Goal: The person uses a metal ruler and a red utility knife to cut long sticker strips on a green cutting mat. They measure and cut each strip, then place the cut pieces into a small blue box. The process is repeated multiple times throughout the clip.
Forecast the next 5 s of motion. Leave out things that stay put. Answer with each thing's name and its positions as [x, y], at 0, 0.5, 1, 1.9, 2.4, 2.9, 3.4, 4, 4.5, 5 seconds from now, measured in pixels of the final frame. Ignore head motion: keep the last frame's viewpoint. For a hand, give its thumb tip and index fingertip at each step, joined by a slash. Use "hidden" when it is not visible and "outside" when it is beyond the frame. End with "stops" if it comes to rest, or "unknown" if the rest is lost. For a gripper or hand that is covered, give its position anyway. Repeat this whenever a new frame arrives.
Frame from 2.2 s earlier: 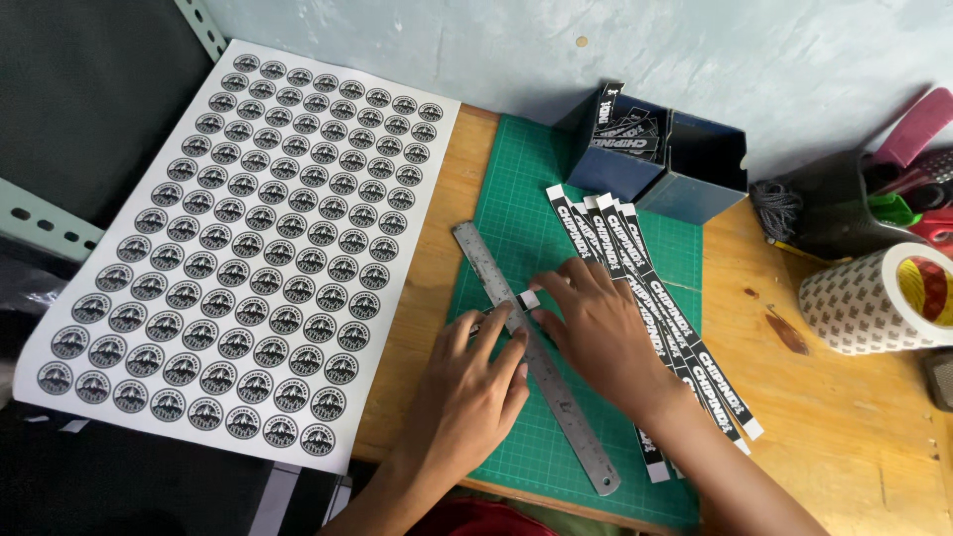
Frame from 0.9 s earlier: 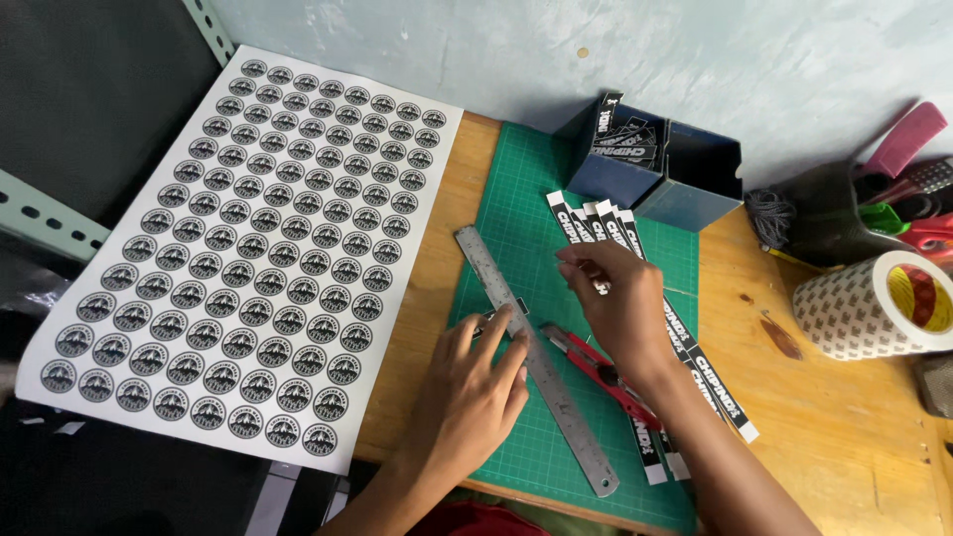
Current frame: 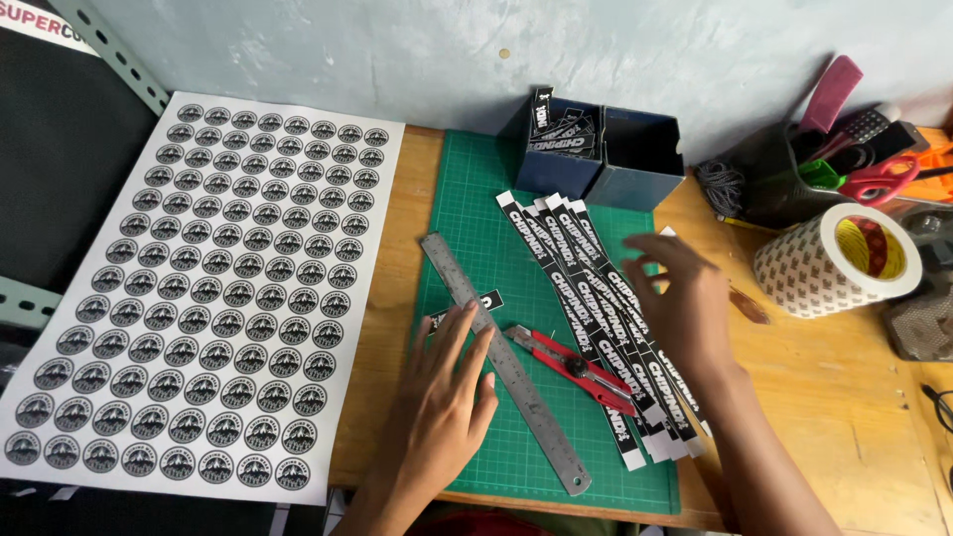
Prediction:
metal ruler: [505, 363] [505, 363] [533, 342] [532, 345] [532, 345] [532, 345] [532, 345] [532, 345] [532, 345] [547, 341]
red utility knife: [572, 369] [572, 369] [572, 369] [572, 369] [572, 369] [572, 369] [572, 369] [568, 356] [559, 337] [540, 378]
short black sticker piece: [466, 310] [461, 311] [461, 311] [472, 303] [577, 119] [558, 128] stops
long black sticker strip: hidden hidden [641, 323] [641, 323] [641, 323] [641, 319] [653, 315] [454, 413] [423, 386] [408, 380]
left hand: [490, 373]/[492, 329] [433, 341]/[424, 324] [435, 336]/[429, 328] [447, 330]/[438, 334] [505, 377]/[492, 356] [505, 381]/[495, 362] [504, 381]/[495, 362] [473, 368]/[462, 345] [424, 384]/[468, 328] [438, 388]/[472, 331]
right hand: [628, 263]/[623, 247] [524, 331]/[527, 300] [521, 336]/[515, 306] [491, 284]/[486, 261] [605, 110]/[611, 94] [613, 302]/[625, 269] [655, 276]/[636, 262] [566, 344]/[594, 302] [575, 340]/[575, 319] [550, 366]/[558, 333]

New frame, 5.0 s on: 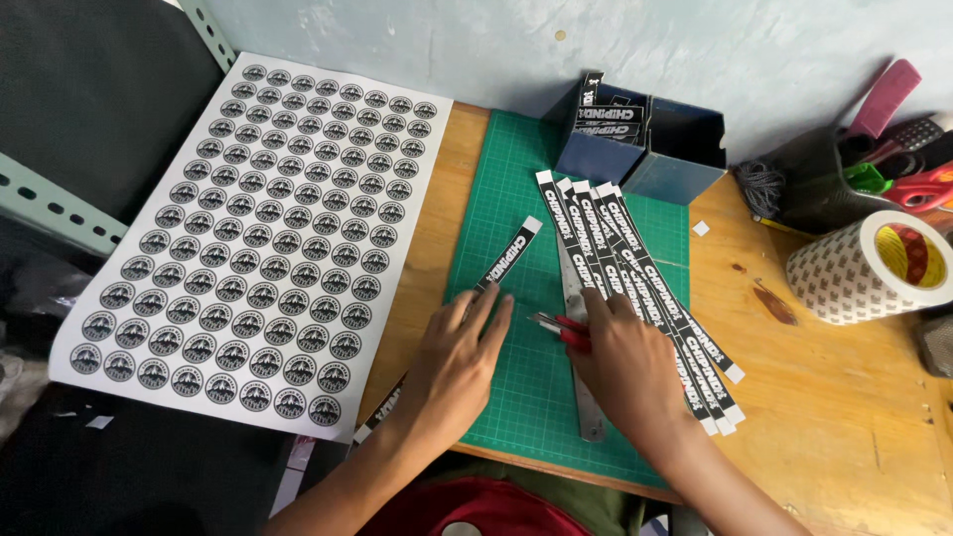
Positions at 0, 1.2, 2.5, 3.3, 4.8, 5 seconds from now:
metal ruler: [579, 316] [588, 301] [557, 341] [555, 335] stops
red utility knife: [578, 337] [607, 318] [565, 343] [569, 347] stops
long black sticker strip: [450, 329] [445, 331] [419, 283] stops
left hand: [468, 351]/[508, 298] [522, 332]/[511, 290] [486, 311]/[507, 270] [519, 311]/[518, 264] [537, 310]/[523, 266] [541, 314]/[523, 264]
right hand: [577, 343]/[588, 312] [584, 329]/[588, 262] [550, 357]/[545, 294] [552, 377]/[547, 300] [561, 389]/[544, 304] [562, 387]/[542, 305]

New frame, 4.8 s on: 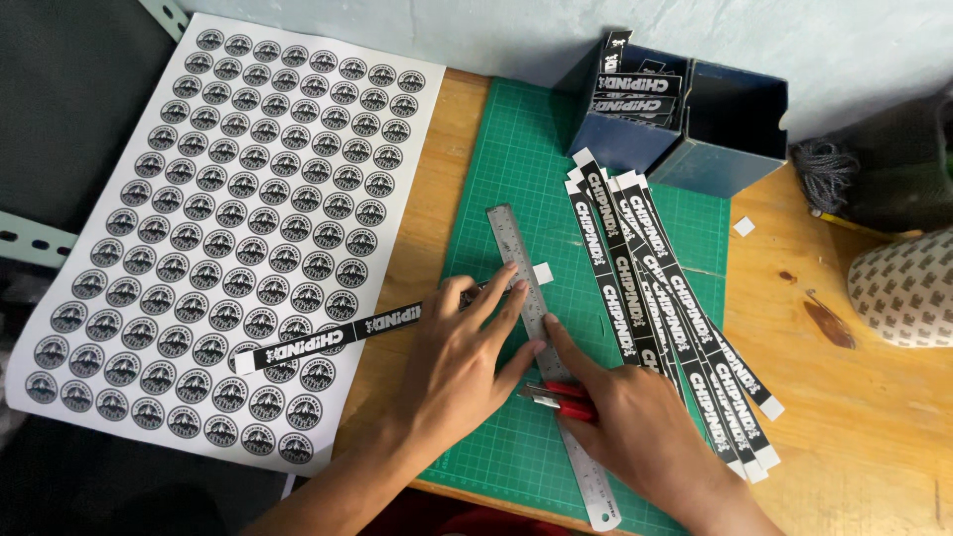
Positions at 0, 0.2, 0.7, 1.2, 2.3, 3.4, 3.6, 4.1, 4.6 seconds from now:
red utility knife: [575, 402] [576, 402] [578, 400] [578, 402] [532, 371] [582, 470] [603, 455] stops
left hand: [538, 339]/[523, 286] [543, 344]/[523, 283] [543, 343]/[525, 282] [545, 344]/[527, 285] [555, 374]/[526, 293] [552, 367]/[515, 315] [537, 354]/[513, 312] [535, 353]/[518, 310] [540, 354]/[523, 310]
right hand: [567, 416]/[550, 320] [568, 413]/[548, 321] [569, 414]/[551, 317] [569, 406]/[549, 316] [558, 345]/[546, 281] [580, 380]/[607, 354] [581, 289]/[582, 279] [552, 284]/[556, 272] [563, 278]/[558, 279]

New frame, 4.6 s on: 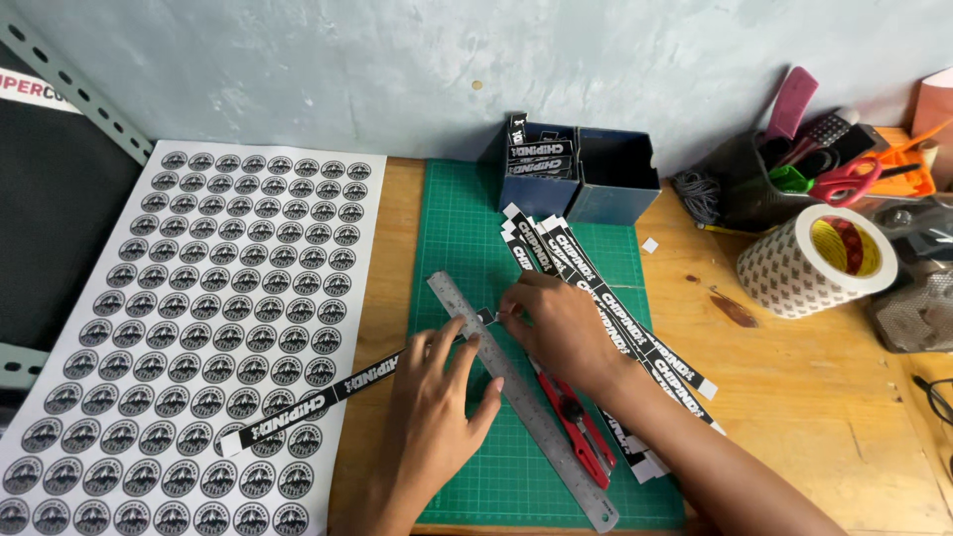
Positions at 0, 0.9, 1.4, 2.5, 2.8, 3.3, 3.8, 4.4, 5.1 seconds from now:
metal ruler: [520, 396] [515, 396] [516, 392] [531, 346] [494, 397] [494, 401] [492, 401] [478, 406] [475, 402]
red utility knife: [573, 418] [573, 418] [573, 418] [573, 418] [573, 418] [554, 387] [486, 344] [489, 337] [487, 331]
long black sticker strip: [363, 378] [359, 378] [364, 372] [377, 378] [401, 368] [402, 365] stops
small white paper scrap: [500, 316] [656, 218] stops
left hand: [499, 378]/[477, 343] [471, 370]/[471, 338] [379, 383]/[373, 353] [464, 411]/[436, 365] [463, 402]/[457, 373] [492, 408]/[464, 361] [507, 409]/[460, 365] [495, 418]/[453, 348] [491, 417]/[444, 337]
right hand: [510, 313]/[506, 315] [508, 431]/[536, 375] [524, 427]/[549, 401] [559, 366]/[563, 384] [498, 405]/[513, 423] [557, 390]/[573, 363] [484, 343]/[486, 304] stops

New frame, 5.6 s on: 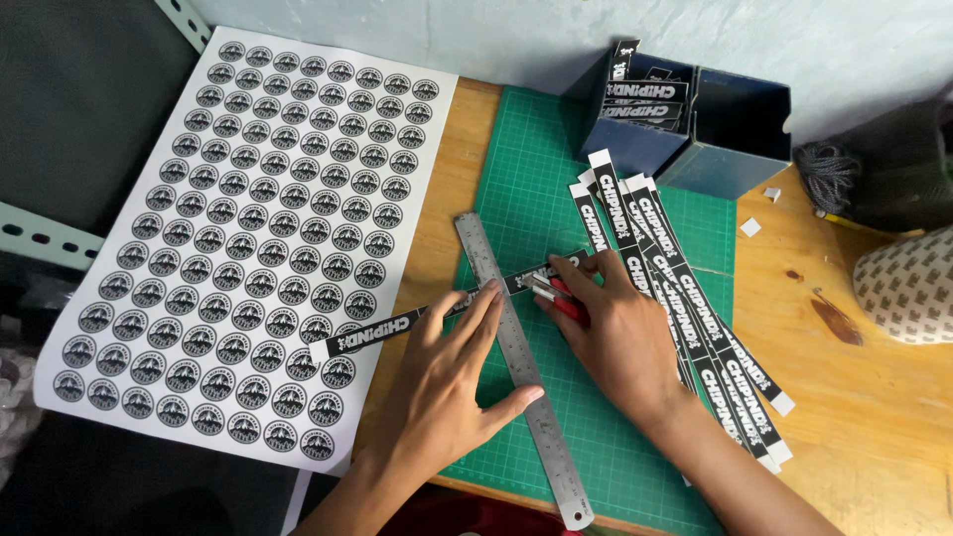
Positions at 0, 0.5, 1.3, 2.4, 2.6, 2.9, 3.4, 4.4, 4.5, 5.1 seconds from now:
red utility knife: [569, 305] [568, 305] [569, 306] [541, 324] [534, 326] [534, 350] [579, 380] [593, 391] stops
long black sticker strip: [451, 307] [451, 306] [452, 307] [450, 308] [449, 309] [448, 310] [415, 319] [409, 324] [410, 324] [457, 331]
short black sticker piece: hidden hidden hidden hidden hidden hidden [542, 277] [663, 233] [699, 221] [736, 207]
left hand: [539, 388]/[501, 296] [539, 385]/[501, 294] [541, 383]/[505, 292] [539, 389]/[501, 306] [536, 387]/[499, 303] [527, 386]/[503, 305] [538, 389]/[500, 313] [537, 390]/[500, 310] [537, 393]/[501, 311] [556, 387]/[541, 306]
right hand: [544, 302]/[554, 260] [544, 303]/[553, 261] [544, 301]/[555, 259] [551, 350]/[532, 279] [532, 343]/[522, 278] [529, 370]/[530, 306] [566, 402]/[569, 351] [713, 221]/[706, 217] [754, 223]/[749, 211] [796, 206]/[792, 197]

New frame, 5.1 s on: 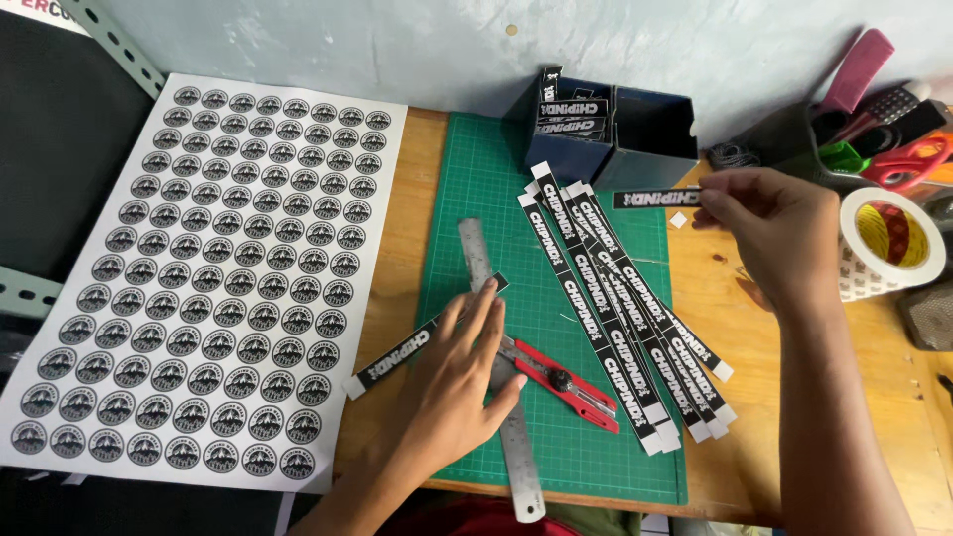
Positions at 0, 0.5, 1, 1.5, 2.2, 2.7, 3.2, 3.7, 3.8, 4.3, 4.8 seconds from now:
metal ruler: [500, 366] [509, 366] [504, 347] [504, 347] [504, 347] [505, 370] [499, 381] [500, 379] [500, 377] [505, 365] [504, 362]
red utility knife: [560, 383] [560, 383] [560, 383] [560, 383] [547, 356] [522, 390] [526, 414] [545, 401] [541, 400] [546, 391] [545, 392]
long black sticker strip: [427, 335] [431, 324] [437, 325] [437, 325] [448, 311] [462, 308] [472, 303] stops
short black sticker piece: [658, 198] [586, 105] [563, 117] stops
left hand: [524, 375]/[502, 302] [506, 368]/[509, 296] [502, 360]/[512, 303] [503, 358]/[512, 309] [447, 343]/[451, 314] [448, 363]/[462, 311] [451, 357]/[475, 310] [478, 348]/[474, 312] [480, 345]/[474, 309] [496, 344]/[468, 295] [493, 343]/[468, 291]
right hand: [706, 193]/[703, 186] [623, 85]/[607, 75] [591, 93]/[572, 87] [595, 126]/[590, 110] [538, 370]/[549, 358] [500, 397]/[497, 337] [520, 410]/[488, 366] [531, 402]/[497, 359] [510, 440]/[494, 354] [522, 424]/[503, 346] [517, 424]/[503, 345]

